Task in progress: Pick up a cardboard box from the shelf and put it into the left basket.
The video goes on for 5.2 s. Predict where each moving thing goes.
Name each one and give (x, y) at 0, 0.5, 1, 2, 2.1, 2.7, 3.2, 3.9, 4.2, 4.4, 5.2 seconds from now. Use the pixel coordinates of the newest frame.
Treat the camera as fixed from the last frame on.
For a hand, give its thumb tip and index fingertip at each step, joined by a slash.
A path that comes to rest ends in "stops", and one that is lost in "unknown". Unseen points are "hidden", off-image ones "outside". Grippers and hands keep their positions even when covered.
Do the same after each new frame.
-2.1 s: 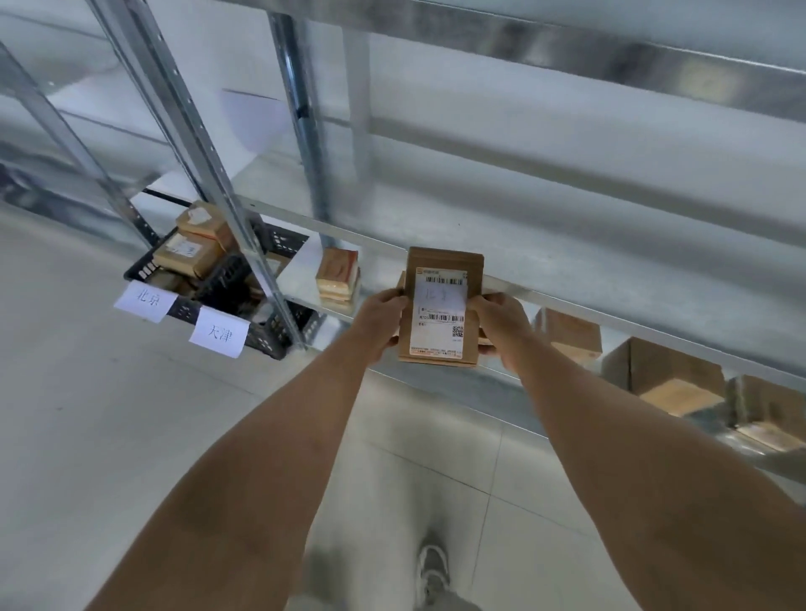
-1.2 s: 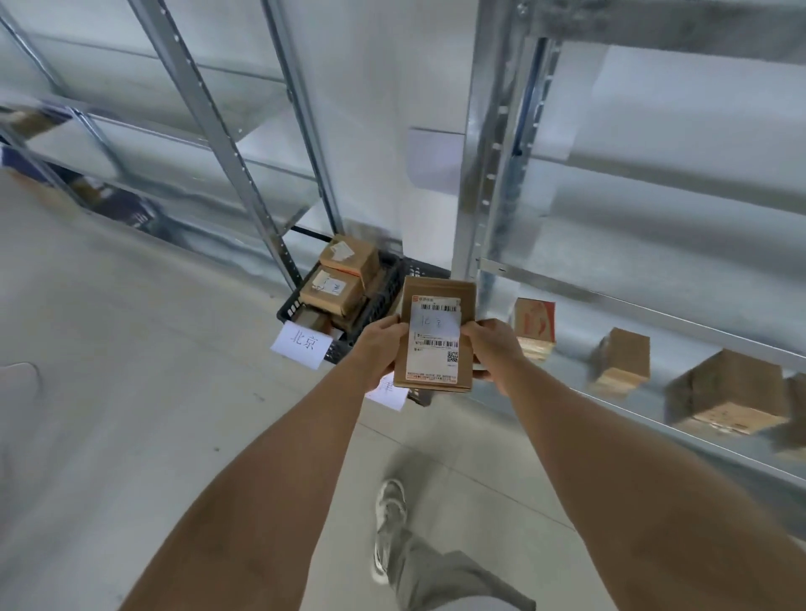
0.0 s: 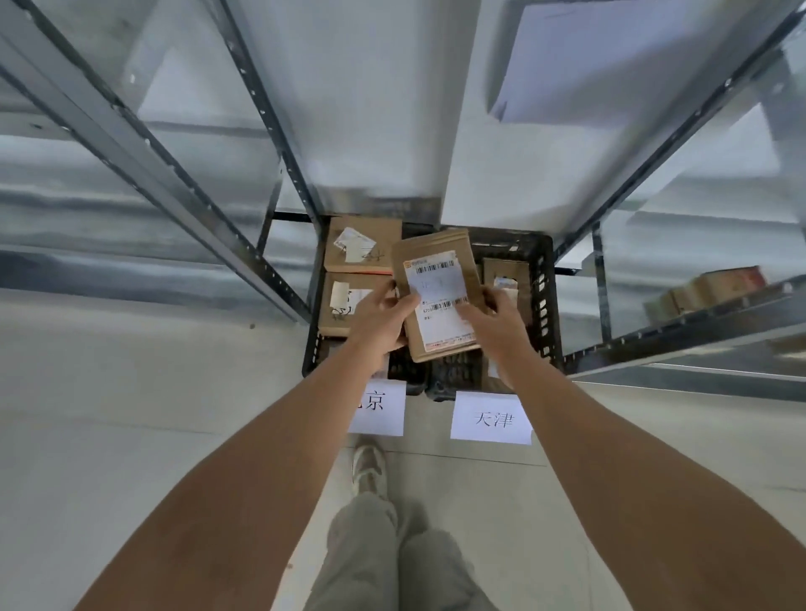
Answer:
brown cardboard box with large white shipping label: (440, 295) (414, 313) (411, 316) (429, 328) (429, 329) (442, 338) (422, 345) (365, 356) (357, 359) stops
small cardboard box with orange stripe and white label: (358, 364) (358, 364) (358, 364) (362, 355) (362, 355) (357, 330) (360, 297) (352, 295) stops
left hand: (419, 295)/(410, 284) (406, 323)/(388, 308) (389, 338)/(370, 332) (378, 360)/(339, 344) (383, 360)/(339, 339) (383, 335)/(332, 302) (385, 295)/(341, 274) (342, 345)/(337, 348) (334, 354)/(332, 356) (330, 357)/(327, 361) (340, 369)/(339, 356)
right hand: (459, 306)/(471, 290) (426, 323)/(442, 315) (430, 321)/(434, 310) (454, 331)/(448, 324) (455, 331)/(448, 325) (475, 334)/(460, 333) (452, 338)/(440, 337) (386, 344)/(393, 348) (375, 352)/(384, 357) (370, 353)/(379, 361) (378, 365)/(368, 353)

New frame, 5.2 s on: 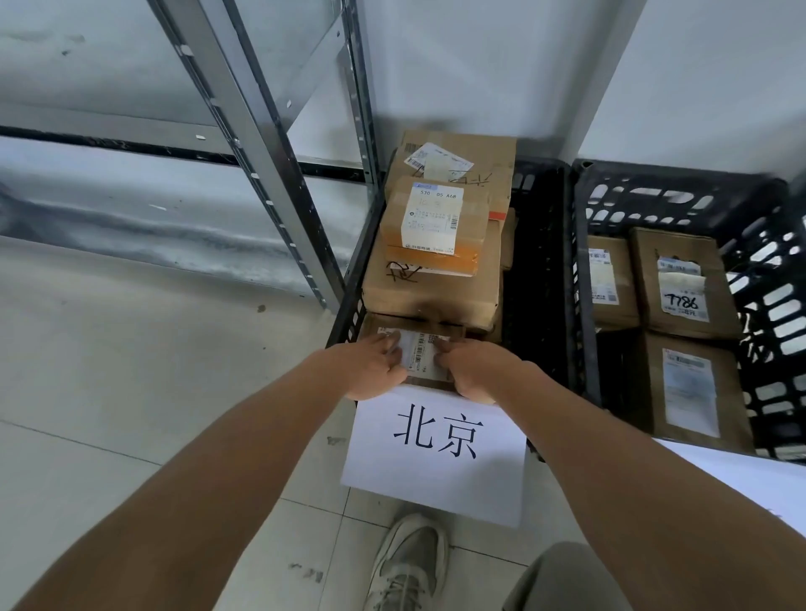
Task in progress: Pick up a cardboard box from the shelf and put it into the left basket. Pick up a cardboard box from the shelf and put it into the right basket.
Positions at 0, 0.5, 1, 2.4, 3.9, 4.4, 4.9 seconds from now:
small cardboard box with orange stripe and white label: (436, 224) (436, 224) (425, 260) (403, 335) hidden hidden hidden
left hand: (393, 367)/(390, 348) (402, 222)/(408, 193) (368, 246)/(385, 254) (392, 361)/(381, 320) unknown
right hand: (460, 372)/(440, 352) (482, 243)/(487, 212) (485, 250)/(476, 233) (421, 356)/(424, 319) unknown

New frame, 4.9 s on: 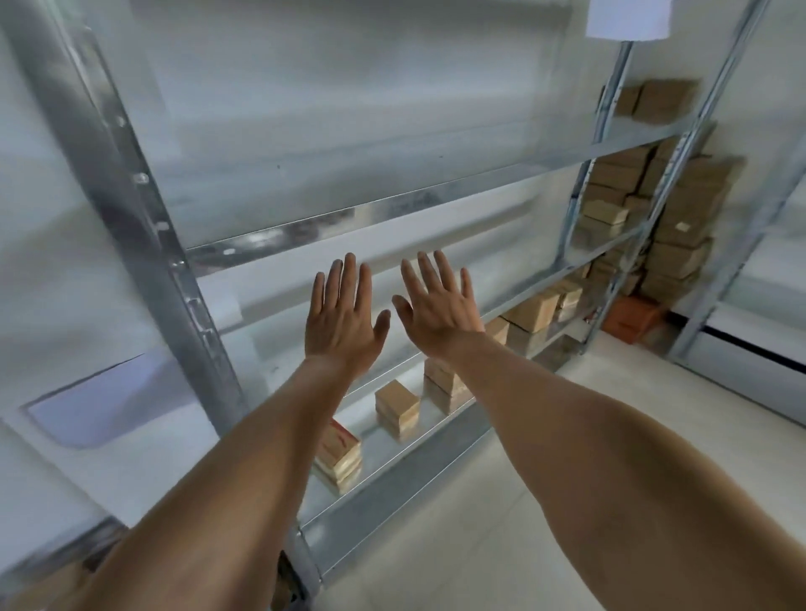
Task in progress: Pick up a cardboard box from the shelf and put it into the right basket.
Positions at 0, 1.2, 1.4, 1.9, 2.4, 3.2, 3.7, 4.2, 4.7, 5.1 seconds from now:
small narrow cardboard box with red-cornered label: (604, 213) (604, 213) (604, 213) (604, 213) (603, 212) (590, 214) (588, 198) (587, 203) (590, 227) (595, 236)
left hand: (383, 304)/(361, 262) (601, 208)/(584, 189) (609, 201)/(592, 185) (613, 193)/(595, 181) (635, 195)/(609, 191) (611, 195)/(591, 193) (607, 183)/(601, 178) (612, 194)/(585, 185) (605, 214)/(601, 207) (614, 229)/(614, 219)
right hand: (398, 293)/(407, 257) (614, 200)/(612, 188) (617, 195)/(613, 185) (627, 190)/(622, 184) (622, 210)/(617, 199) (620, 186)/(614, 199) (618, 174)/(612, 186) (616, 181)/(610, 188) (611, 203)/(605, 205) (626, 220)/(623, 217)

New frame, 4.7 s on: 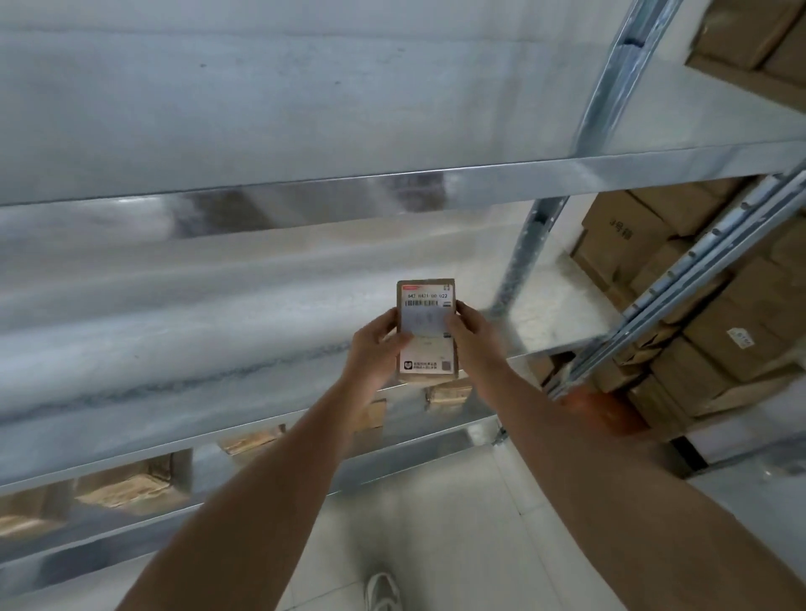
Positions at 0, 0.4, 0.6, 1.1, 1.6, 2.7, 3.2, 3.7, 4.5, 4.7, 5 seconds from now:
small narrow cardboard box with red-cornered label: (427, 329) (356, 385) (279, 470) outside outside outside outside outside outside outside outside
left hand: (407, 336)/(413, 311) (306, 422)/(338, 388) (213, 530)/(246, 490) outside outside outside outside outside outside outside outside
right hand: (443, 311)/(438, 306) (377, 400)/(360, 394) (299, 506)/(270, 495) outside outside outside outside outside outside outside outside

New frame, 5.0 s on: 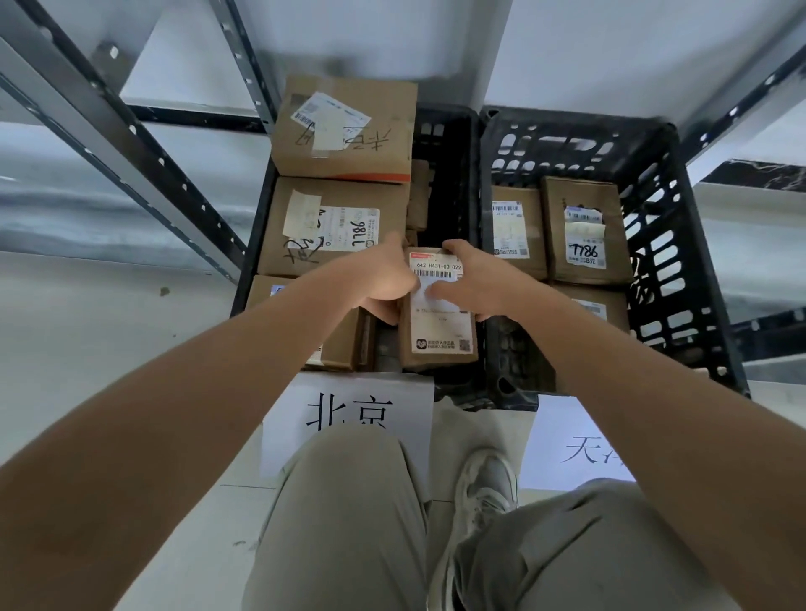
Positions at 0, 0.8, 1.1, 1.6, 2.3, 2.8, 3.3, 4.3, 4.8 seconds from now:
small narrow cardboard box with red-cornered label: (438, 307) (453, 280) (408, 243) (327, 194) (316, 185) (312, 181) (318, 184) (332, 185) (332, 185)
left hand: (412, 287)/(409, 245) (412, 243)/(418, 218) (364, 208)/(362, 184) (293, 202)/(289, 178) (299, 203)/(249, 166) (355, 199)/(339, 159) (311, 232)/(293, 179) (305, 199)/(278, 134) unknown
right hand: (430, 292)/(444, 240) (405, 277)/(459, 199) (374, 242)/(422, 196) (354, 213)/(373, 169) (390, 224)/(401, 202) (405, 224)/(415, 188) (342, 227)/(341, 182) (409, 209)/(420, 169) unknown

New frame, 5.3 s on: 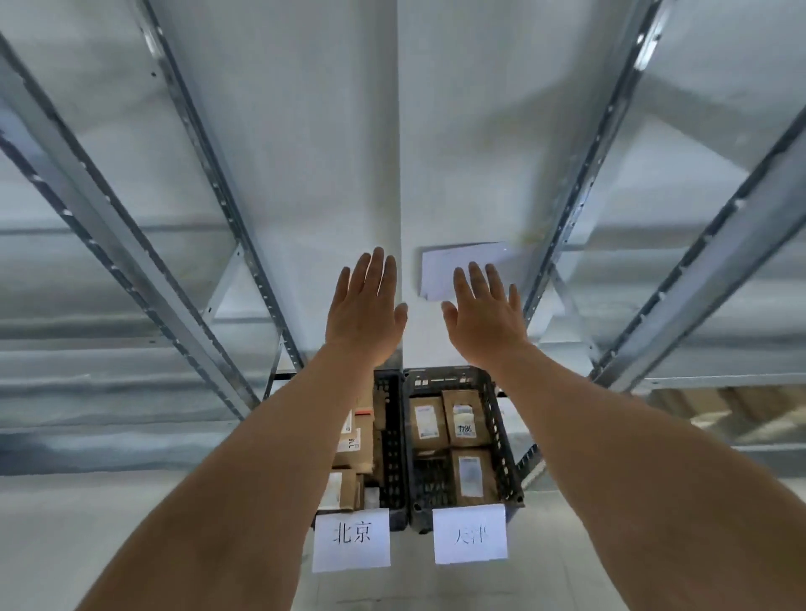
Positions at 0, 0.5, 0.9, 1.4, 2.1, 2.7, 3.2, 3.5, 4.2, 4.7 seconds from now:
small cardboard box with red print: (606, 401) (606, 401) (606, 401) (606, 401) (606, 401) (606, 392) (614, 381) (619, 383) (615, 381) (611, 382)
left hand: (402, 297)/(387, 251) (805, 369)/(782, 288) outside outside (693, 439)/(660, 414) (615, 402)/(602, 405) (627, 411)/(613, 399) (618, 409)/(624, 403) (617, 407)/(606, 395) (614, 410)/(613, 401)
right hand: (447, 299)/(460, 264) outside outside outside (730, 435)/(718, 409) (637, 402)/(627, 404) (644, 404)/(629, 388) (646, 404)/(634, 395) (638, 409)/(633, 395) (634, 408)/(628, 396)

